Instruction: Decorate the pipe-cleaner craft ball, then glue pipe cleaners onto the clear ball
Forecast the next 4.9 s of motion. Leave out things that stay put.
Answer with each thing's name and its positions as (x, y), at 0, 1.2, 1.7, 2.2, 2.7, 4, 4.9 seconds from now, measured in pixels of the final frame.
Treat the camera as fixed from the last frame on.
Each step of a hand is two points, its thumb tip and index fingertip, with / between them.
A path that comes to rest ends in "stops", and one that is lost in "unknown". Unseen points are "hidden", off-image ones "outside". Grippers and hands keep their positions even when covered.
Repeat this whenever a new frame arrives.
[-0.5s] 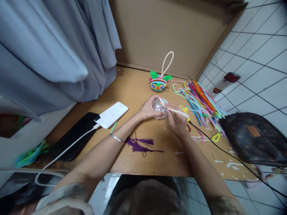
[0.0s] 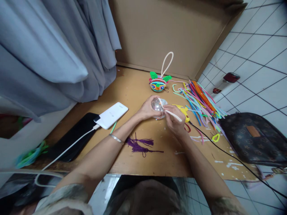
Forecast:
cream pipe cleaner: (171, 113) (170, 115) (170, 115) (170, 115) (170, 114) (169, 116) (172, 101)
right hand: (166, 113)/(161, 111) (164, 113)/(160, 111) (164, 113)/(161, 112) (164, 113)/(161, 112) (163, 113)/(160, 112) (164, 113)/(161, 112) (163, 113)/(163, 104)

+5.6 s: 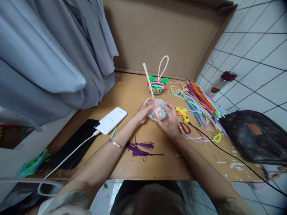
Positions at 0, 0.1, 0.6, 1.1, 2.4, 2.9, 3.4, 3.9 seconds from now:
cream pipe cleaner: (148, 82) (150, 81) (154, 79) (155, 83) (156, 87) stops
yellow hot glue gun: (182, 112) (182, 112) (182, 112) (182, 112) (175, 93) (171, 92) stops
left hand: (159, 104)/(154, 101) (160, 104)/(154, 101) (161, 110)/(155, 100) (162, 112)/(154, 101) (158, 110)/(150, 99) stops
right hand: (154, 118)/(160, 104) (154, 118)/(160, 104) (154, 117)/(161, 105) (153, 119)/(160, 106) (174, 99)/(178, 100) (172, 99)/(174, 98) stops

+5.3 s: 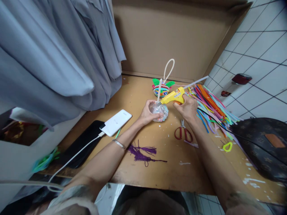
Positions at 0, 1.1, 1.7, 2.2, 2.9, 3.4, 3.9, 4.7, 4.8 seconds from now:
cream pipe cleaner: (160, 90) (160, 91) (160, 91) (161, 91) (160, 90) (161, 91) (161, 91) (163, 96) (165, 97)
yellow hot glue gun: (174, 96) (175, 96) (175, 96) (175, 95) (177, 95) (175, 96) (180, 95) (183, 112) (183, 113)
right hand: (175, 102)/(178, 102) (177, 102)/(180, 102) (176, 102)/(178, 102) (177, 102)/(179, 103) (179, 101)/(181, 101) (177, 101)/(179, 102) (179, 102)/(182, 101) (182, 114)/(189, 114) (182, 115)/(190, 115)

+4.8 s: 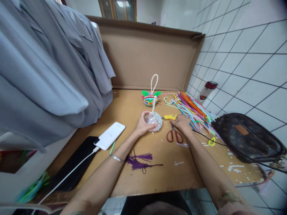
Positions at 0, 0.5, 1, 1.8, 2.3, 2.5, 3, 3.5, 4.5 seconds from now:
cream pipe cleaner: (154, 105) (160, 106) (163, 120) (160, 124) (166, 122) (165, 122) (161, 123) (158, 124) (158, 125)
right hand: (171, 120)/(178, 119) (156, 115)/(157, 104) (158, 121)/(154, 120) (157, 124)/(153, 124) (161, 121)/(157, 121) (160, 121)/(156, 121) (158, 124)/(154, 123) (158, 125)/(153, 125) (156, 125)/(153, 126)

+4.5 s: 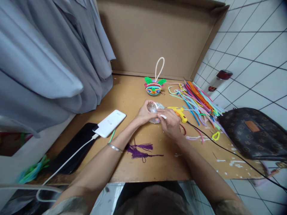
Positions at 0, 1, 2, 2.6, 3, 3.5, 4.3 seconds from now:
cream pipe cleaner: (161, 115) (158, 119) stops
right hand: (159, 116)/(155, 116) (154, 124)/(149, 111) (155, 122)/(150, 110) (154, 122)/(151, 110) stops

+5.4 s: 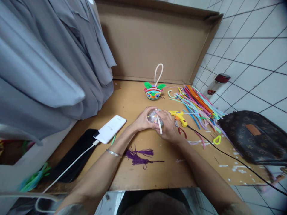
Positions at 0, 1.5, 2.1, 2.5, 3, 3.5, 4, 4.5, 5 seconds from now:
cream pipe cleaner: (159, 123) (148, 95) (149, 95) (151, 102) (159, 118) (168, 136) (169, 138) (170, 137) (158, 114)
left hand: (160, 128)/(157, 109) (157, 114)/(154, 108) (159, 118)/(153, 106) (160, 122)/(155, 106) (161, 124)/(155, 107) (161, 127)/(162, 116) (162, 128)/(164, 119) (162, 129)/(164, 117) (159, 121)/(153, 106)
right hand: (156, 126)/(155, 111) (157, 122)/(157, 109) (157, 123)/(162, 105) (159, 124)/(161, 104) (158, 126)/(161, 106) (167, 118)/(164, 109) (165, 117)/(160, 113) (166, 117)/(160, 114) (180, 110)/(182, 110)

